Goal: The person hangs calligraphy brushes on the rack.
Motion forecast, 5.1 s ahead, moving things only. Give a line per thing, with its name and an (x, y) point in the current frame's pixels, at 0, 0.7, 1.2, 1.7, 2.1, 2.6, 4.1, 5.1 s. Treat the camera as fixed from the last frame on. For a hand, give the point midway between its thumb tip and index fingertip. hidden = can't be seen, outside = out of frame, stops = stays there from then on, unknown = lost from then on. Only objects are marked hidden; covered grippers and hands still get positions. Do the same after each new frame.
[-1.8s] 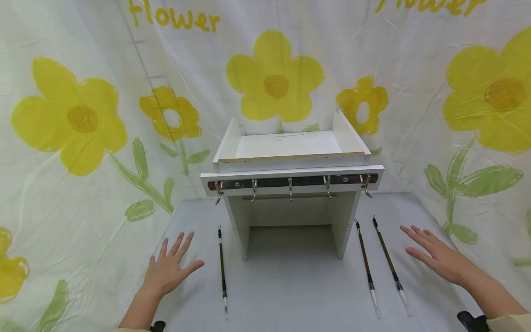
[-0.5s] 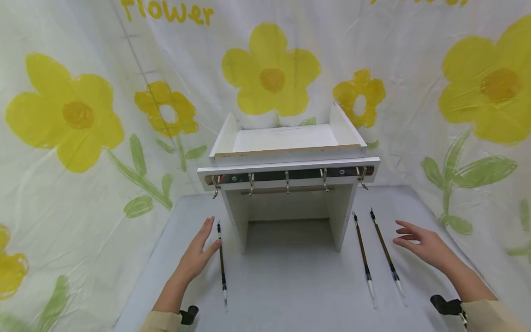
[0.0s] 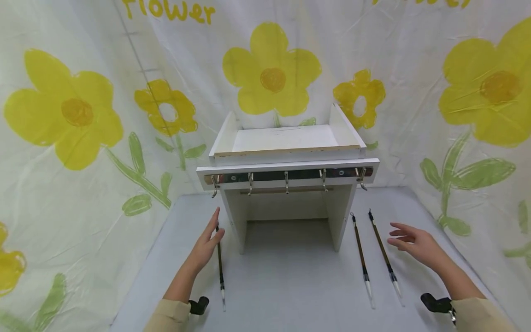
brown calligraphy brush: (385, 255) (385, 255) (385, 255) (385, 255) (384, 255) (389, 252) (390, 231) (375, 230)
left hand: (218, 218) (225, 210) (229, 212) stops
right hand: (386, 234) (381, 234) (383, 238) (377, 241) (378, 241) (380, 237) (383, 223) (370, 230)

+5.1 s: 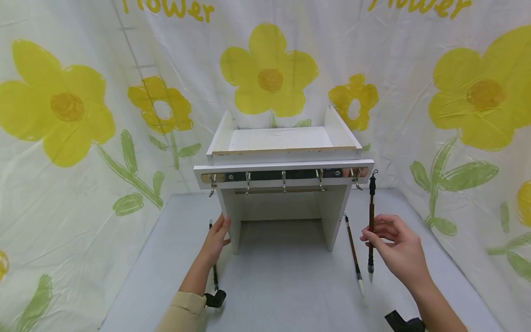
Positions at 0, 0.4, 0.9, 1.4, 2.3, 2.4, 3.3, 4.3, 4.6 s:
brown calligraphy brush: (371, 229) (361, 229) (347, 233) (337, 241) (336, 241) (337, 240) (335, 241) (332, 239) (325, 235)
right hand: (364, 229) (356, 229) (339, 233) (330, 240) (328, 244) (329, 245) (327, 244) (324, 240) (317, 239)

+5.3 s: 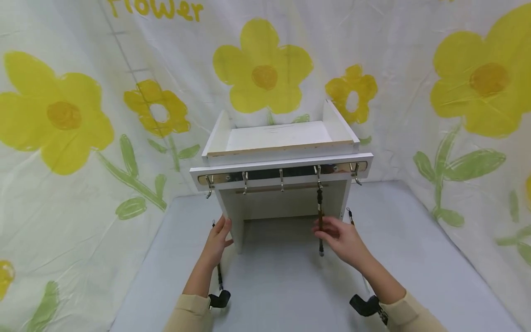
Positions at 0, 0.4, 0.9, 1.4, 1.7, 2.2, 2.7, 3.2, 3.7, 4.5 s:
right hand: (312, 230) (319, 226) (342, 221) (352, 219) (354, 221) (356, 228) (356, 233) (355, 238) stops

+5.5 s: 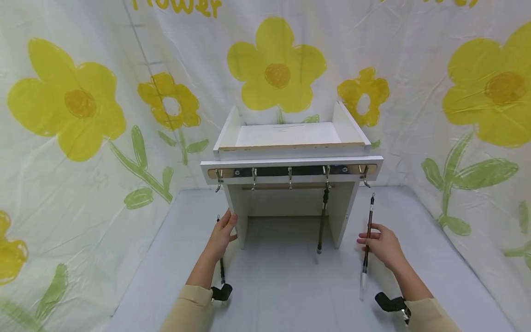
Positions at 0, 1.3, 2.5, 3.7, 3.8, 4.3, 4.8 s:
brown calligraphy brush: (368, 244) (374, 228) (376, 216) (349, 222) (345, 223) (332, 225) (320, 230)
right hand: (363, 232) (369, 218) (367, 216) (340, 228) (337, 228) (324, 230) (312, 234)

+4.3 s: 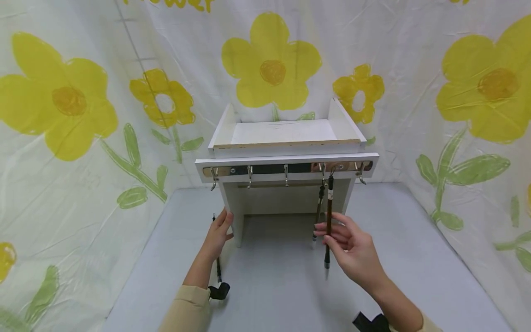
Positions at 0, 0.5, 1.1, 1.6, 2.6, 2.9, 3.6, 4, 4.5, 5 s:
brown calligraphy brush: (329, 223) (316, 229) (298, 235) (294, 236) (288, 222) (287, 214) stops
right hand: (321, 228) (308, 231) (293, 239) (291, 239) (288, 229) (294, 228) (348, 206) (351, 199) (341, 205) (341, 205)

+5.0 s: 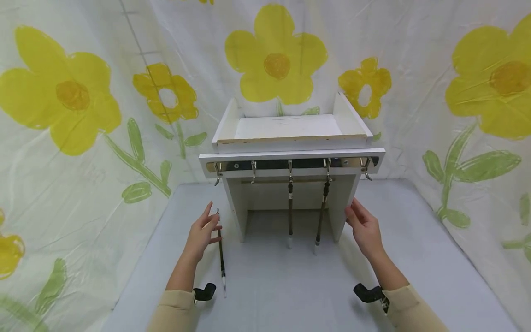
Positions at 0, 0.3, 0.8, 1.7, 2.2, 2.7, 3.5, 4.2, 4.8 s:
brown calligraphy brush: (221, 252) (221, 252) (221, 250) (220, 248) (221, 238) (218, 230) (212, 213) (236, 219) (252, 224)
left hand: (212, 208) (210, 221) (215, 233) (210, 237) (214, 232) (214, 223) (210, 213) (234, 222) (249, 230)

